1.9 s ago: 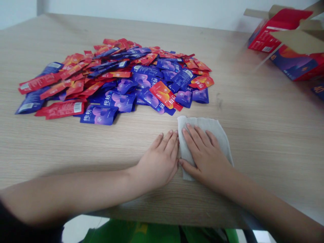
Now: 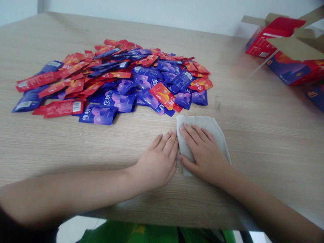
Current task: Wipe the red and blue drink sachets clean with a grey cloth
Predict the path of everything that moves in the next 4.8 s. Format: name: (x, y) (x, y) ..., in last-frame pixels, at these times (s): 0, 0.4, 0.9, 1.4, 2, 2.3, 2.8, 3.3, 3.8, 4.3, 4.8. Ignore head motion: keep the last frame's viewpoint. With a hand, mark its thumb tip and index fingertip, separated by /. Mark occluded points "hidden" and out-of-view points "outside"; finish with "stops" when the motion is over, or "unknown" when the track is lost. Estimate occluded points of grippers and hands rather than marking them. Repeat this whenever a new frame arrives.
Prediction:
grey cloth: (202, 143) (209, 144) (207, 139) (203, 139) (207, 138) (198, 141) (209, 142) (214, 144) (206, 138) (208, 152) (207, 150)
red drink sachet: (182, 140) (183, 140) (180, 138) (178, 138) (181, 137) (181, 137) (182, 138) (186, 139) (176, 133) (179, 131) (179, 131)
left hand: (177, 160)/(178, 141) (176, 160)/(179, 141) (176, 160)/(178, 140) (175, 161)/(177, 138) (175, 161)/(177, 138) (175, 160)/(176, 139) (176, 160)/(179, 138) (175, 160)/(179, 138) (177, 161)/(191, 144) (178, 165)/(192, 151) (178, 164)/(193, 151)
right hand: (181, 155)/(180, 130) (185, 155)/(190, 130) (185, 149)/(187, 126) (183, 150)/(182, 127) (182, 150)/(185, 127) (176, 155)/(176, 129) (183, 156)/(189, 129) (216, 174)/(199, 141) (212, 160)/(196, 153) (200, 184)/(190, 165) (215, 174)/(196, 166)

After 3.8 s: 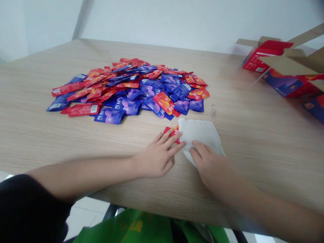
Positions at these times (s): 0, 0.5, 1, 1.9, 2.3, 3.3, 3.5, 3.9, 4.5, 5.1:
grey cloth: (200, 140) (201, 152) (201, 152) (193, 134) (191, 135) (214, 122) (198, 131) (187, 134) (186, 138) (183, 136)
red drink sachet: (174, 134) (176, 133) (176, 132) (181, 137) (180, 137) (188, 138) (180, 137) (197, 123) (201, 128) (201, 132)
left hand: (173, 160)/(186, 145) (174, 163)/(187, 151) (174, 162)/(188, 151) (177, 166)/(184, 138) (181, 158)/(191, 139) (174, 153)/(176, 136) (173, 154)/(177, 139) (173, 155)/(179, 139) (175, 158)/(179, 143) (176, 156)/(178, 144)
right hand: (204, 160)/(191, 154) (193, 180)/(184, 164) (208, 174)/(191, 166) (195, 126)/(191, 122) (195, 129)/(189, 131) (215, 122)/(209, 111) (197, 127)/(195, 119) (190, 132)/(191, 115) (179, 155)/(182, 129) (179, 151)/(175, 130)

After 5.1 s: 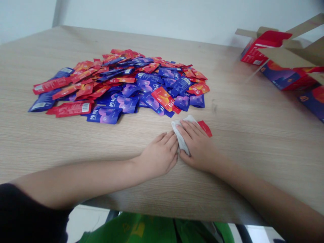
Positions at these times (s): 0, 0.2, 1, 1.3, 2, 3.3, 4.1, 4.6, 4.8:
grey cloth: (184, 133) (195, 129) (202, 123) (213, 119) (187, 133) (191, 133) stops
red drink sachet: (204, 129) (184, 135) (192, 134) (196, 134) (183, 143) (185, 137) stops
right hand: (181, 149)/(176, 128) (187, 140)/(188, 122) (201, 133)/(195, 117) (214, 127)/(206, 110) (185, 145)/(181, 126) (190, 139)/(188, 121) (188, 137)/(190, 120) stops

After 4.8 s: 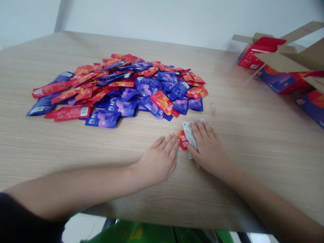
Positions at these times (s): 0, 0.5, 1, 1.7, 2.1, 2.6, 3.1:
grey cloth: (192, 136) (191, 137) (181, 136) (178, 137) (195, 135) (192, 135) (184, 136)
red drink sachet: (184, 140) (183, 140) (205, 135) (204, 136) (195, 138) (184, 140) (180, 145)
right hand: (188, 143)/(191, 125) (187, 144)/(192, 125) (181, 146)/(181, 126) (179, 149)/(177, 128) (192, 141)/(194, 124) (188, 142)/(191, 125) (185, 145)/(187, 126)

